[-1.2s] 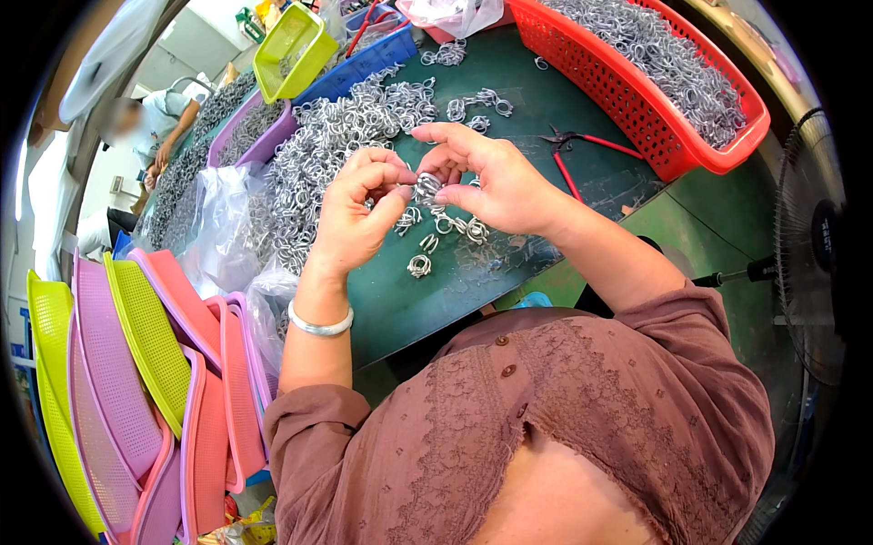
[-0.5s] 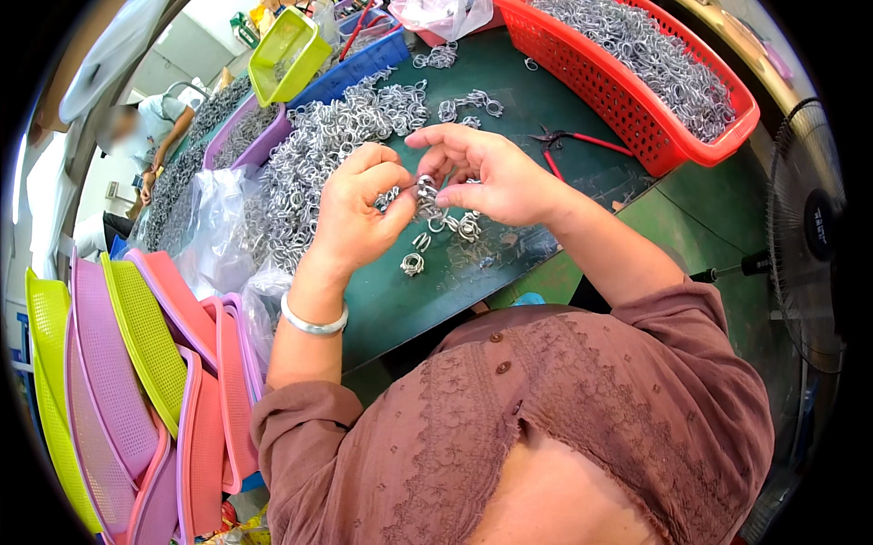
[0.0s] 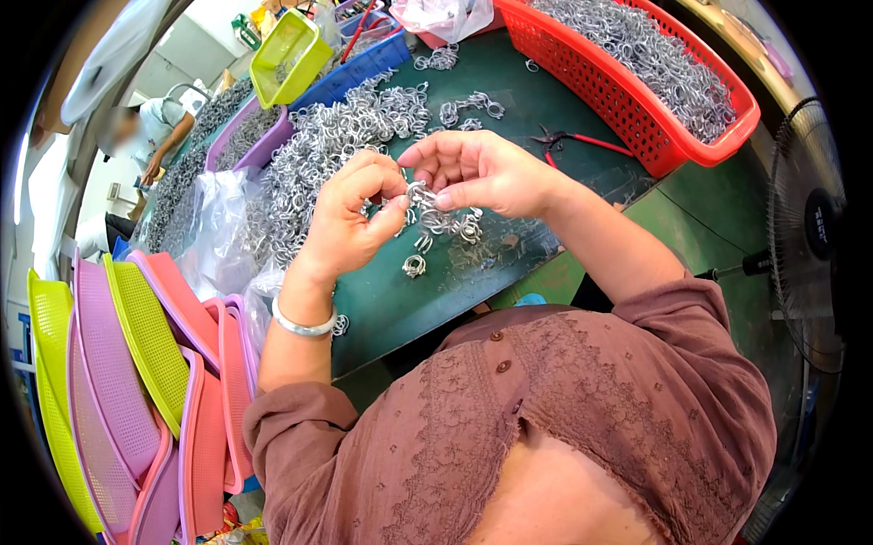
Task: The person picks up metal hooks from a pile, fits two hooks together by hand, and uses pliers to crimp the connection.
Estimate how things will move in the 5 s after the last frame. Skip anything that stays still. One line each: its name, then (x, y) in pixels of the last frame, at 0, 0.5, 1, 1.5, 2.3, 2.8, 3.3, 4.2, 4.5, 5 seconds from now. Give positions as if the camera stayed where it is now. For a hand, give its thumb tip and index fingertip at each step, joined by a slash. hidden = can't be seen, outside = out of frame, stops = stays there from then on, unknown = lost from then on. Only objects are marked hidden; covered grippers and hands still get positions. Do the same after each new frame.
bunch of linked silver metal hooks: (421, 199) (422, 199) (417, 201) (410, 192) (412, 202) (421, 200) (410, 196) (464, 187) (487, 193) (495, 192)
left hand: (400, 201)/(398, 196) (408, 200)/(405, 198) (397, 195)/(394, 198) (392, 185)/(395, 196) (395, 185)/(398, 198) (407, 193)/(408, 206) (387, 186)/(395, 192) (448, 183)/(453, 189) (479, 174)/(483, 184) (482, 180)/(483, 187)
right hand: (438, 203)/(400, 161) (438, 197)/(406, 153) (438, 199)/(402, 158) (431, 194)/(396, 161) (422, 189)/(410, 166) (424, 202)/(413, 182) (429, 198)/(409, 176) (483, 187)/(468, 163) (493, 184)/(484, 166) (508, 186)/(500, 166)

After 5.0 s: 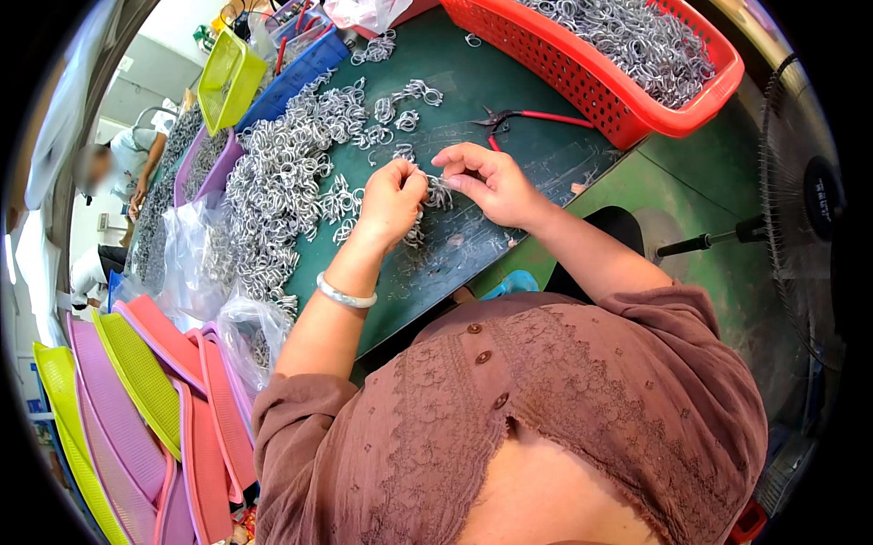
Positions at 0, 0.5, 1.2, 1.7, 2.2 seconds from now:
single silver metal hook: hidden hidden (362, 237) (299, 342) (301, 342)
left hand: (423, 177)/(426, 184) (417, 179)/(420, 184) (361, 221)/(367, 224) (315, 352)/(302, 343) (398, 262)/(379, 234)
right hand: (448, 182)/(437, 162) (451, 181)/(436, 160) (456, 184)/(446, 171) (457, 175)/(448, 166) (461, 162)/(452, 160)

